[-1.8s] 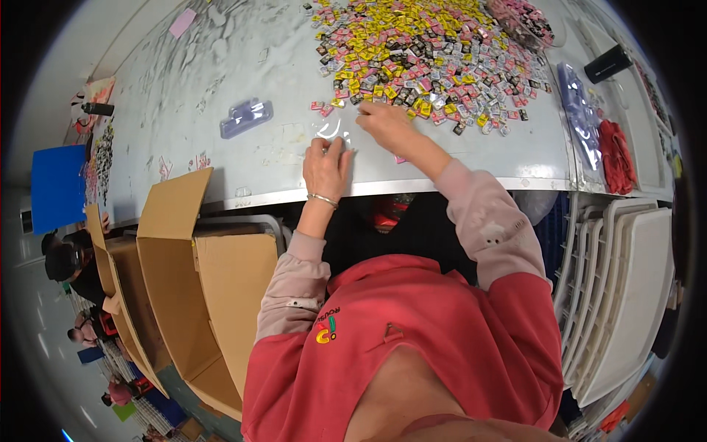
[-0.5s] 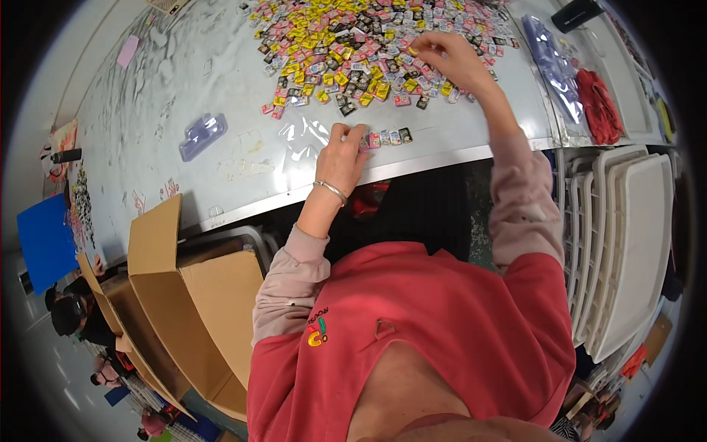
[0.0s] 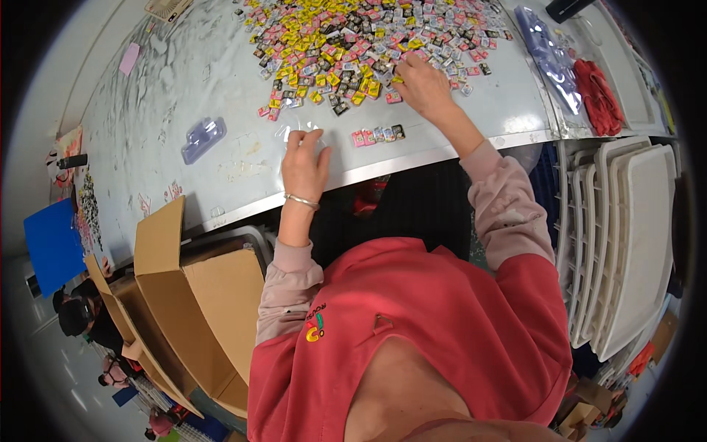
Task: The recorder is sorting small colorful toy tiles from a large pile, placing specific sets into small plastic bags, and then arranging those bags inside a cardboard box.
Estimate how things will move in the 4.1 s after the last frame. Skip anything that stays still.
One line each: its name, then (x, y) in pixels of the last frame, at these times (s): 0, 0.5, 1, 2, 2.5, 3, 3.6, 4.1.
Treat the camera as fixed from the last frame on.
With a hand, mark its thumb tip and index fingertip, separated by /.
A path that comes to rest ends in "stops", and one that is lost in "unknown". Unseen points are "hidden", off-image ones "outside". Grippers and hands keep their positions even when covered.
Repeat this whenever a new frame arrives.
yellow toy tile: (398, 78) (409, 130) (411, 126) (411, 126) (412, 128) (407, 135) stops
black toy tile: hidden hidden (408, 66) (424, 124) (421, 127) hidden hidden hidden
left hand: (329, 148)/(324, 130) (367, 146)/(361, 125) (320, 155)/(307, 138) (381, 149)/(367, 126) (388, 144)/(383, 124) (380, 144)/(381, 130) (379, 149)/(376, 133) (316, 162)/(316, 149)
right hand: (397, 83)/(401, 75) (413, 136)/(409, 124) (417, 67)/(409, 60) (423, 127)/(418, 108) (412, 140)/(402, 119) (396, 141)/(390, 126) stops

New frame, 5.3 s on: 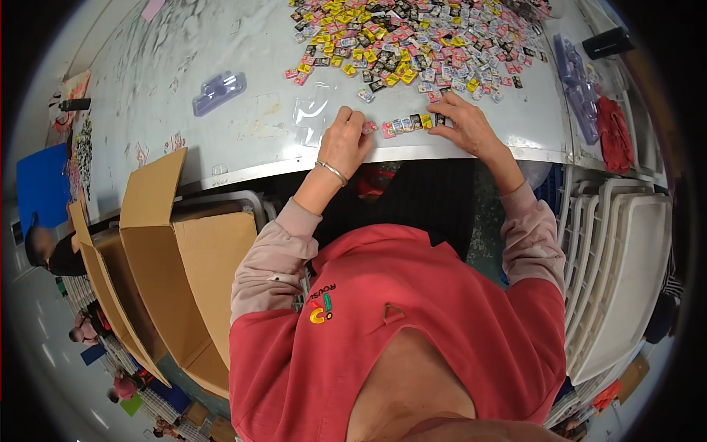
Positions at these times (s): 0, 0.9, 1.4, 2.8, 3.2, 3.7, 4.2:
pale gray toy tile: (398, 127) (398, 127) (398, 127) (398, 132) (317, 120) (322, 121) hidden
pale gray toy tile: (407, 125) (407, 125) (407, 125) (404, 131) (325, 118) (333, 121) hidden
black toy tile: (416, 122) (416, 122) (416, 122) (411, 131) (374, 121) (330, 113) (330, 113)
yellow toy tile: (426, 122) (426, 122) (426, 122) hidden hidden (361, 92) (390, 100)
black toy tile: (440, 119) (337, 113) stops
left hand: (364, 133)/(359, 125) (367, 137)/(356, 113) (327, 131)/(328, 115) (384, 137)/(388, 123) (315, 129)/(314, 115) stops
right hand: (435, 134)/(431, 108) (429, 127)/(423, 104) (377, 66)/(370, 55) (411, 138)/(402, 122) (335, 118)/(323, 110) (365, 101)/(359, 91) (338, 123)/(332, 114)

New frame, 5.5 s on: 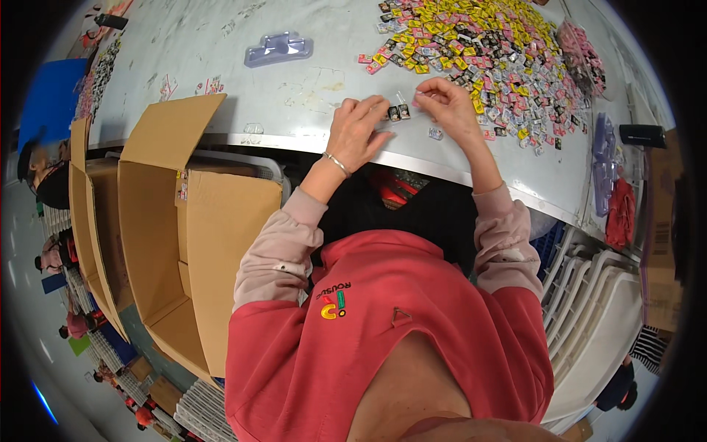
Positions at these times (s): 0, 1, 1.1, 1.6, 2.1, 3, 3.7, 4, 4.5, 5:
left hand: (383, 131)/(385, 110) (384, 116)/(387, 111) (378, 118)/(382, 113) (374, 133)/(389, 124) (377, 137)/(382, 122) (386, 152)/(394, 132) (408, 160)/(409, 124) (411, 163)/(412, 126) (400, 149)/(412, 119) (413, 153)/(419, 124)
right hand: (417, 99)/(417, 93) (404, 103)/(407, 97) (405, 106)/(408, 98) (417, 112)/(414, 103) (420, 114)/(418, 105) (409, 118)/(410, 113) (438, 127)/(433, 114) (419, 116)/(417, 109) (456, 111)/(448, 102) (437, 117)/(439, 110)

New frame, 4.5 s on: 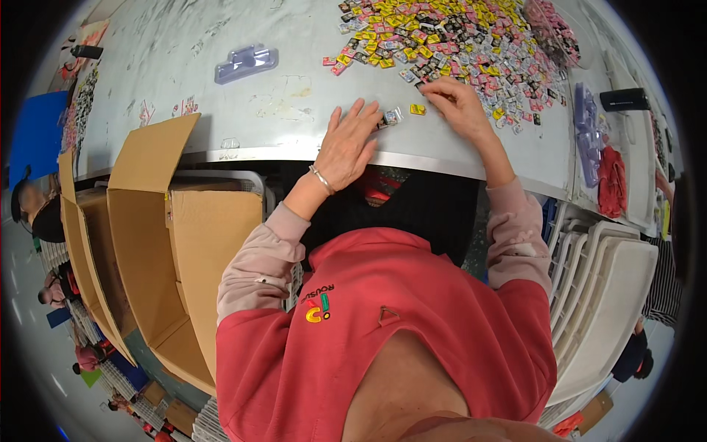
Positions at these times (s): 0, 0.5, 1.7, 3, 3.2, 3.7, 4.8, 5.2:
yellow toy tile: (416, 109) (412, 99) (392, 116) (401, 122) stops
pale gray toy tile: hidden hidden hidden hidden hidden (363, 107) (376, 88) (359, 108)
left hand: (374, 144)/(382, 113) (389, 147)/(391, 118) (365, 131)/(377, 108) (402, 81)/(405, 73) (397, 83)/(403, 69) (359, 112)/(361, 99) (375, 97)/(379, 81) (355, 112)/(358, 101)
right hand: (427, 99)/(419, 92) (409, 108)/(410, 101) (402, 123)/(400, 113) (454, 121)/(454, 113) (454, 111)/(454, 100) (433, 101)/(431, 88) (458, 124)/(458, 116) (390, 100)/(390, 97)

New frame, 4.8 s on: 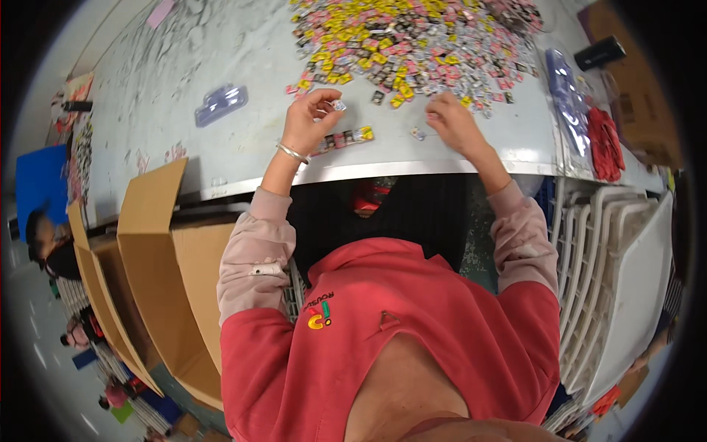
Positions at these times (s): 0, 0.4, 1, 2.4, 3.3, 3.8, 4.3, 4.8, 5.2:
pale gray toy tile: (339, 106) (329, 128) (332, 128) hidden hidden hidden hidden hidden hidden
left hand: (340, 115)/(341, 99) (326, 133)/(326, 121) (327, 136)/(327, 129) (330, 129)/(331, 121) (333, 128)/(329, 120) (331, 130)/(326, 123) (330, 128)/(326, 124) (319, 127)/(319, 122) (325, 130)/(323, 124)
right hand: (429, 122)/(427, 114) (355, 114)/(355, 111) (358, 103)/(350, 93) (341, 111)/(341, 105) (352, 144)/(350, 137) (346, 112)/(347, 106) (345, 116)/(348, 112) (342, 135)/(339, 132) (345, 134)/(336, 129)

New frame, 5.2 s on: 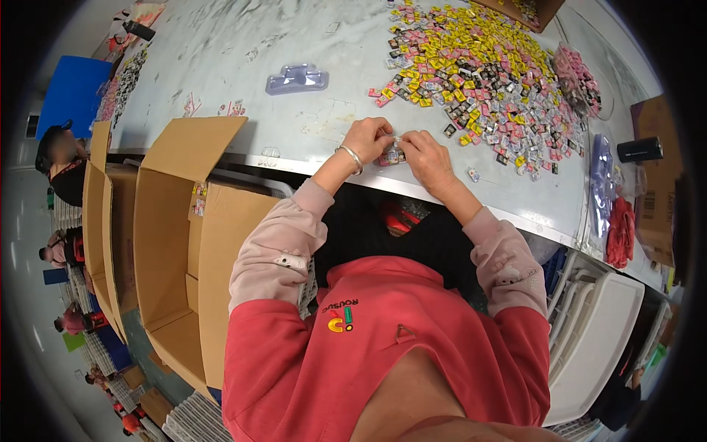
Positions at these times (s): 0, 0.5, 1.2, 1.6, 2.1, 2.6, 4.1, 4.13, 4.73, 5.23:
left hand: (389, 141)/(388, 135) (384, 142)/(389, 134) (387, 133)/(389, 128) (398, 142)/(392, 131) (399, 140)/(393, 136) (401, 141)/(394, 136) (399, 127)/(401, 119) (400, 128)/(401, 120) (398, 136)/(397, 130) (395, 137)/(399, 135)
right hand: (408, 153)/(402, 144) (404, 146)/(405, 143) (406, 143)/(402, 134) (412, 139)/(407, 132) (423, 132)/(419, 127) (411, 144)/(408, 134) (427, 132)/(427, 121) (426, 132)/(426, 121) (408, 134)/(408, 129) (414, 139)/(408, 136)

